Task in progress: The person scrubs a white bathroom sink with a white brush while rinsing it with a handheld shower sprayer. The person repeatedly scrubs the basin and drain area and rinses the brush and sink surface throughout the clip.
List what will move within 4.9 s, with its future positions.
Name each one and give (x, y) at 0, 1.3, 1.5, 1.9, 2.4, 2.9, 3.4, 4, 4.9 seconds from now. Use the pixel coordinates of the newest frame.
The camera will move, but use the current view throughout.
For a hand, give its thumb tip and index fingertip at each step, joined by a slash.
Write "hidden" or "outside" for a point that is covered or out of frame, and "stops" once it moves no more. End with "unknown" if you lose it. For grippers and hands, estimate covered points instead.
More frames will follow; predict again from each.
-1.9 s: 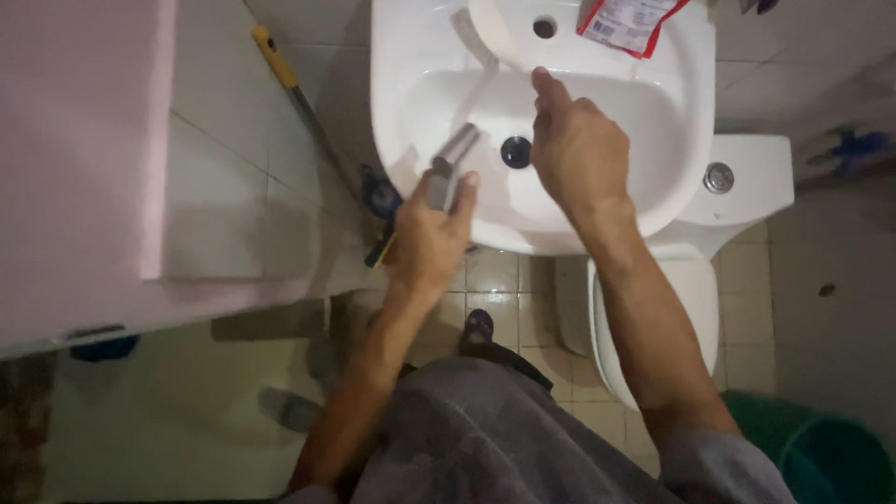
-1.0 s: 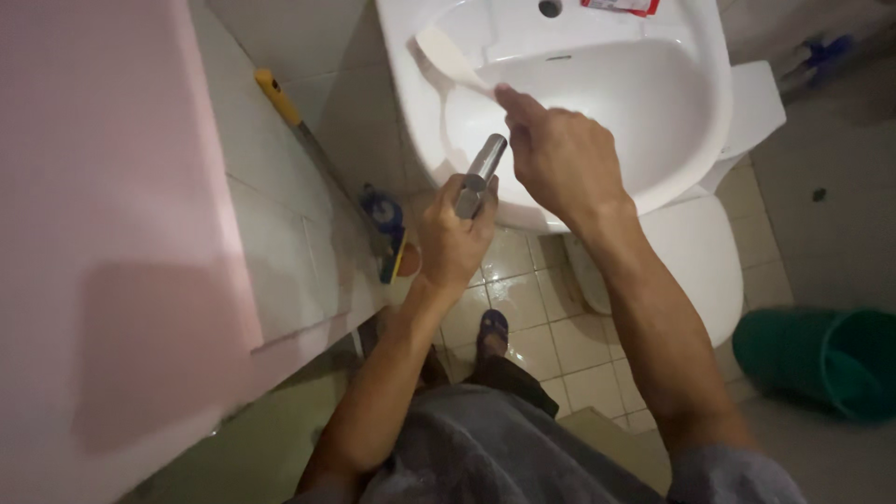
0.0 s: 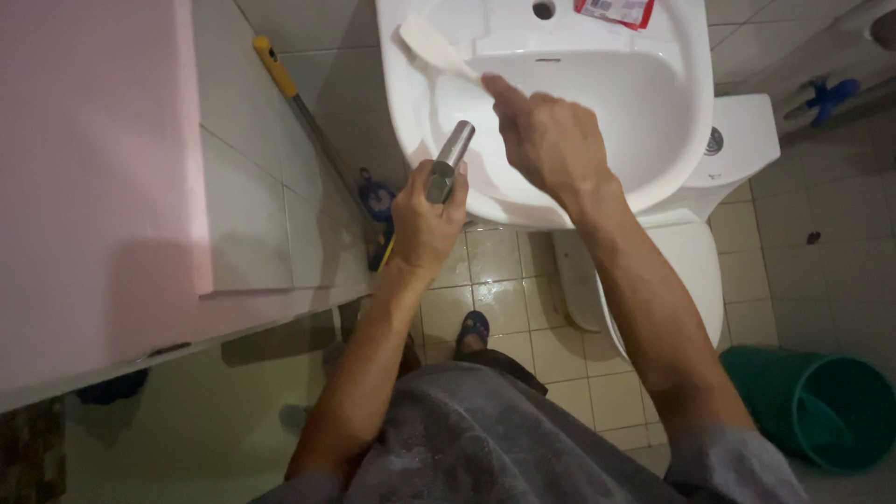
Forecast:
white scrub brush: (448, 59) (463, 49) (459, 43) (468, 62) (555, 30) (477, 50) (521, 36) (482, 46) (563, 29)
right hand: (504, 110)/(490, 76) (497, 104)/(492, 66) (492, 99)/(488, 61) (504, 125)/(502, 87) (575, 94)/(579, 56) (500, 128)/(503, 81) (547, 98)/(549, 60) (506, 119)/(509, 77) (574, 102)/(582, 66)

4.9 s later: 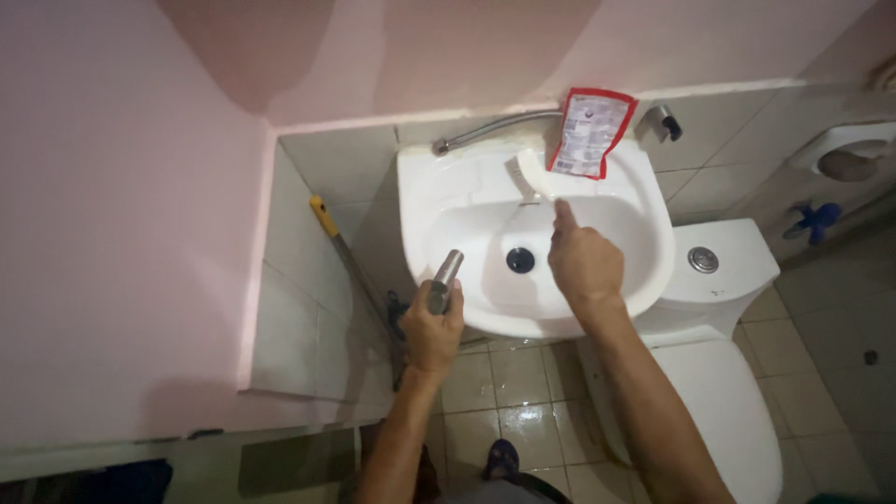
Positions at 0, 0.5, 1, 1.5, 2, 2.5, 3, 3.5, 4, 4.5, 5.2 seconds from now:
white scrub brush: (539, 182) (459, 202) (496, 191) (533, 188) (477, 204) (547, 190) (484, 203) (491, 191) (543, 192) (473, 203) (536, 183)
metal handheld sprayer: (442, 284) (440, 282) (435, 284) (448, 287) (448, 286) (444, 289) (462, 284) (464, 283) stops
left hand: (456, 286)/(451, 289) (453, 283)/(445, 287) (454, 283)/(437, 272) (465, 290)/(453, 284) (467, 290)/(452, 284) (463, 291)/(449, 284) (476, 293)/(459, 291) (473, 297)/(457, 290) (475, 290)/(459, 291) (481, 285)/(466, 295) (487, 282)/(472, 290)
right hand: (556, 231)/(559, 206) (483, 257)/(483, 221) (523, 233)/(520, 207) (557, 237)/(557, 207) (508, 248)/(502, 217) (568, 232)/(567, 203) (510, 251)/(509, 221) (523, 234)/(520, 209) (569, 234)/(566, 211) (508, 244)/(501, 215) (566, 225)/(561, 201)

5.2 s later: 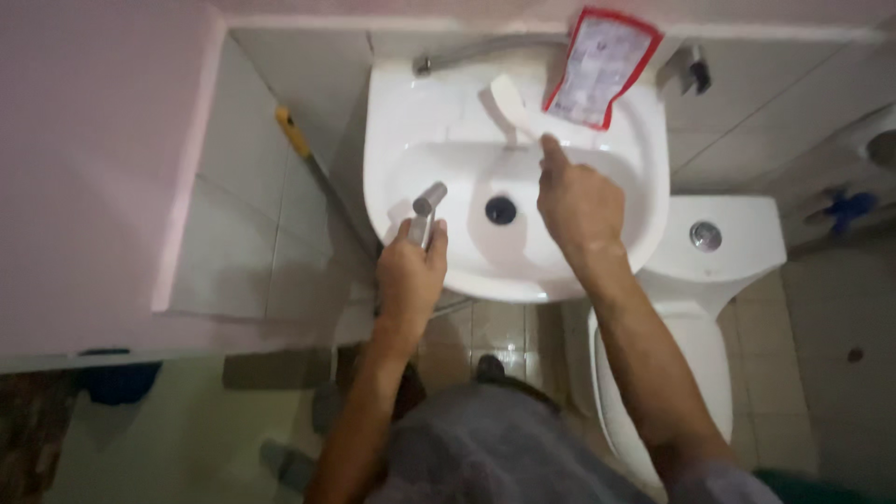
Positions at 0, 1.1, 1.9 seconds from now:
white scrub brush: (518, 115) (502, 122) (467, 117)
right hand: (544, 168)/(543, 140) (537, 170)/(533, 141) (496, 163)/(494, 134)

